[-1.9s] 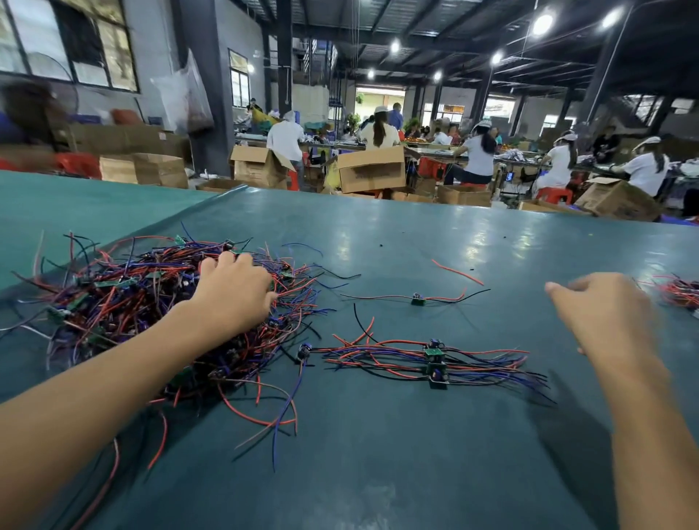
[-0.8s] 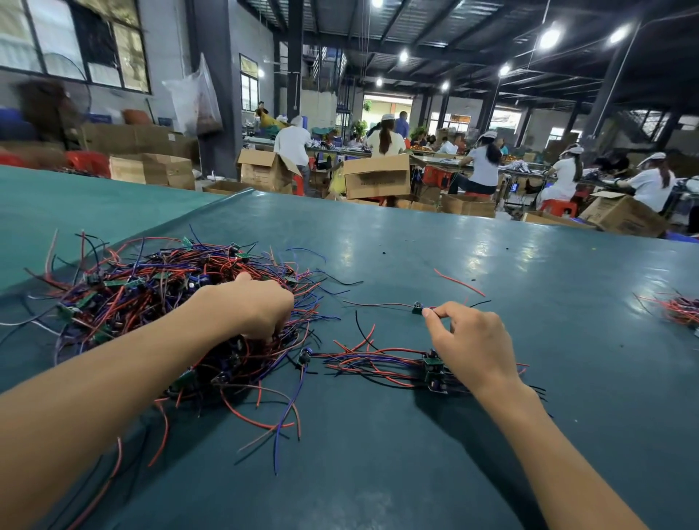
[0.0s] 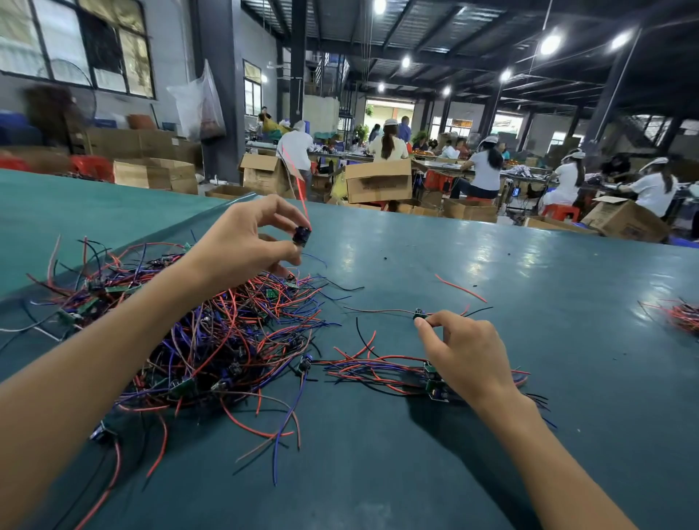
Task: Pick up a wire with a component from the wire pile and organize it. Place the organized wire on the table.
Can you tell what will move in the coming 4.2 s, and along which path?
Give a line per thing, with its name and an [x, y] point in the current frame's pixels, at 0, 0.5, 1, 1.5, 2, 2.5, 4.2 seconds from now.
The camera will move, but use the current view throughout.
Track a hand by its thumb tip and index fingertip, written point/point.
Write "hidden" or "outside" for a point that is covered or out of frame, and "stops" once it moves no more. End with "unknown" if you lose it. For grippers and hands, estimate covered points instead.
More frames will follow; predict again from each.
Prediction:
small circuit board with red and black wires: [301, 235] [391, 322] [410, 302] [423, 289] [420, 263] [433, 313] [423, 314]
left hand: [297, 251]/[303, 227] [381, 331]/[388, 316] [342, 316]/[341, 313] [334, 321]/[336, 314] [334, 325]/[336, 322] [334, 326]/[336, 323] [315, 346]/[314, 314]
right hand: [421, 320]/[426, 331] [392, 300]/[384, 297] [439, 292]/[435, 298] [445, 292]/[438, 289] [440, 274]/[428, 270] [455, 314]/[448, 315] [271, 302]/[273, 293]

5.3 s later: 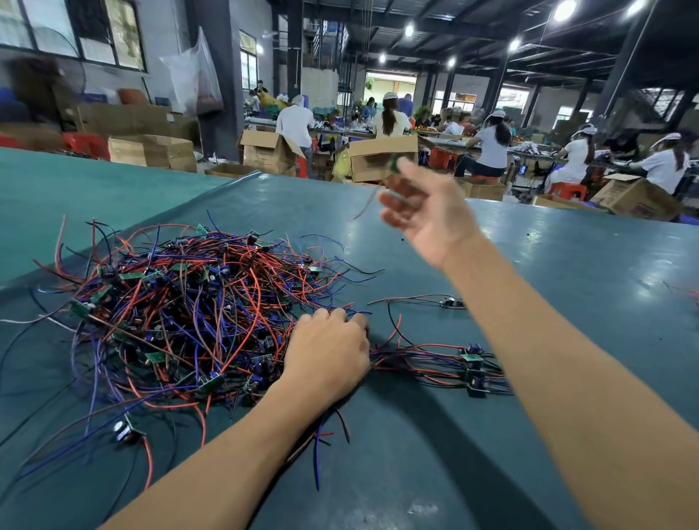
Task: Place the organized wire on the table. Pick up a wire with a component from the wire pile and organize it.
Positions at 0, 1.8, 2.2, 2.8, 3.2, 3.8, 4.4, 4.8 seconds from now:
small green circuit board with thin wires: [394, 165] [450, 295] stops
green circuit board with red, black and blue wires: hidden hidden [248, 239] [296, 168] [341, 171] [390, 326] [393, 354] [394, 370]
right hand: [396, 168]/[391, 175] [284, 253]/[280, 262] [258, 240]/[254, 232] [301, 180]/[300, 172] [332, 161]/[328, 159] [390, 318]/[377, 324] [386, 336]/[373, 349] [387, 347]/[379, 370]

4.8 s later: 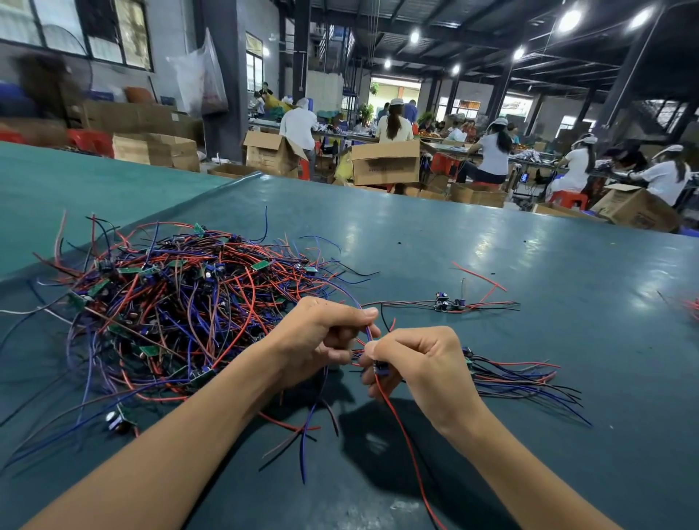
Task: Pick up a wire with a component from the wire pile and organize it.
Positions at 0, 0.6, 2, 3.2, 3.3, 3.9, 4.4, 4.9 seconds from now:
green circuit board with red, black and blue wires: [379, 366] [366, 379] [402, 309] [356, 296] [351, 296] [345, 295] [341, 280] [345, 275]
left hand: [383, 318]/[377, 336] [350, 284]/[345, 311] [397, 299]/[404, 324] [365, 286]/[371, 302] [360, 284]/[365, 301] [352, 284]/[358, 300] [339, 272]/[352, 285] [347, 281]/[367, 277]
right hand: [372, 343]/[364, 365] [359, 361]/[355, 381] [401, 289]/[380, 299] [366, 331]/[362, 352] [362, 339]/[363, 365] [369, 377]/[374, 397] [394, 361]/[413, 402] [416, 296]/[402, 320]

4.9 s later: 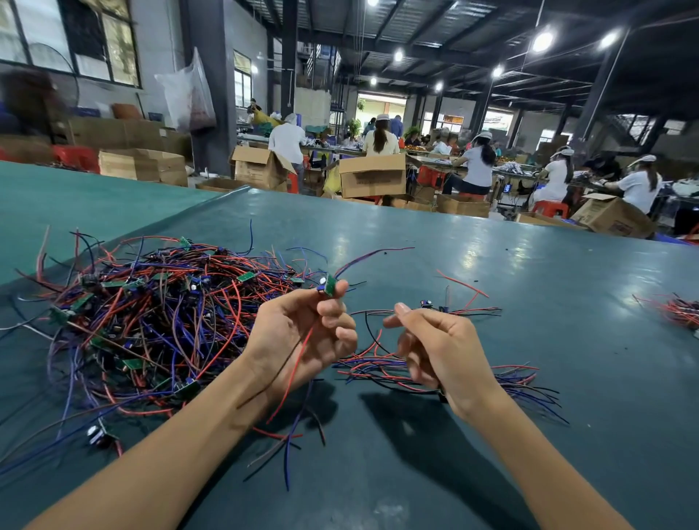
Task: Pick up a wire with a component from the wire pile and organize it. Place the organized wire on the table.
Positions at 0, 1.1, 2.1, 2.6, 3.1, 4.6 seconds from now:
green circuit board with red, black and blue wires: [328, 285] [394, 319] [421, 355] [421, 329] [456, 364] [451, 361]
left hand: [330, 291]/[349, 286] [387, 339]/[407, 347] [377, 342]/[379, 340] [365, 314]/[366, 314] [380, 354]/[388, 349] [252, 303]/[249, 284]
right hand: [398, 304]/[385, 328] [403, 299]/[394, 313] [478, 306]/[472, 301] [443, 342]/[443, 335] [504, 357]/[508, 361] [333, 401]/[339, 406]

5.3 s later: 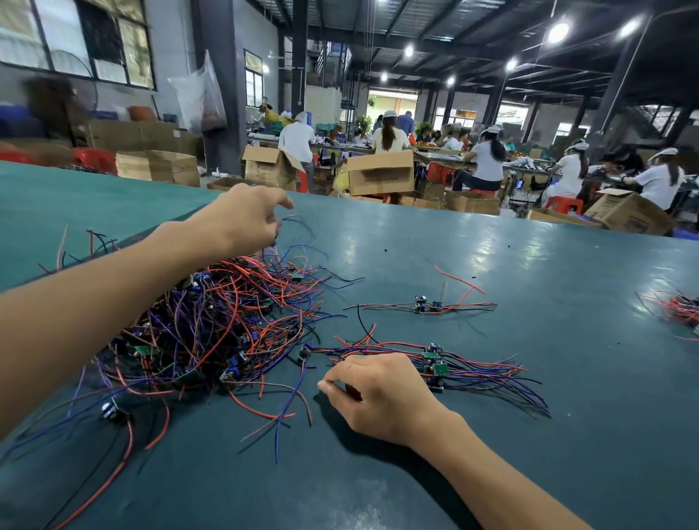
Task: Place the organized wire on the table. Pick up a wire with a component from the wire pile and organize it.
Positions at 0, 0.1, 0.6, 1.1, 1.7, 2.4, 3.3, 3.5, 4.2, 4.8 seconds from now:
green circuit board with red, black and blue wires: [273, 232] [278, 227] [342, 274] [361, 327] [351, 351] [358, 357] [352, 365] [350, 369] [377, 318] [364, 300]
left hand: [274, 218]/[290, 204] [275, 204]/[294, 189] [340, 259]/[345, 220] [362, 310]/[366, 290] [348, 300]/[354, 311] [363, 320]/[368, 328] [333, 290]/[332, 297] [326, 286]/[325, 284] [379, 321]/[384, 330] [362, 305]/[375, 309]
right hand: [323, 381]/[330, 386] [324, 380]/[331, 385] [384, 311]/[368, 312] [356, 327]/[356, 354] [348, 335]/[353, 364] [354, 337]/[348, 359] [343, 342]/[335, 366] [340, 345]/[333, 369] [384, 300]/[367, 302] [355, 324]/[342, 334]

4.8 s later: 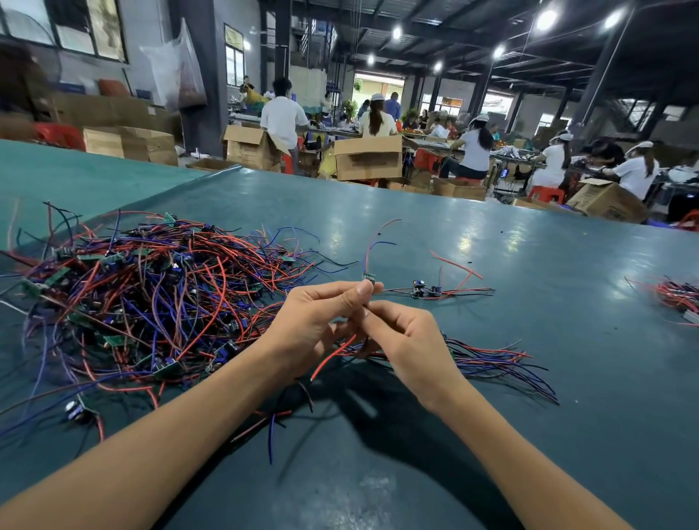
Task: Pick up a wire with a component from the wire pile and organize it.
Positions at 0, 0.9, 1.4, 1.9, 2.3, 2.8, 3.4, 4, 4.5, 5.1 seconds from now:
green circuit board with red, black and blue wires: [368, 282] [341, 270] [330, 269] [319, 267] [320, 272] [318, 267] [313, 261] [328, 260] [337, 274] [350, 274]
left hand: [367, 287]/[380, 292] [347, 276]/[355, 279] [335, 286]/[336, 278] [326, 281]/[318, 267] [324, 287]/[328, 276] [322, 281]/[321, 269] [304, 245]/[317, 249] [297, 250]/[306, 250] [303, 259]/[300, 240] [305, 251]/[309, 247]
right hand: [358, 308]/[343, 319] [346, 317]/[335, 337] [338, 325]/[333, 353] [326, 336]/[337, 366] [328, 343]/[344, 375] [322, 338]/[357, 376] [371, 308]/[390, 339] [424, 282]/[435, 311] [439, 276]/[433, 297] [453, 273]/[452, 298]

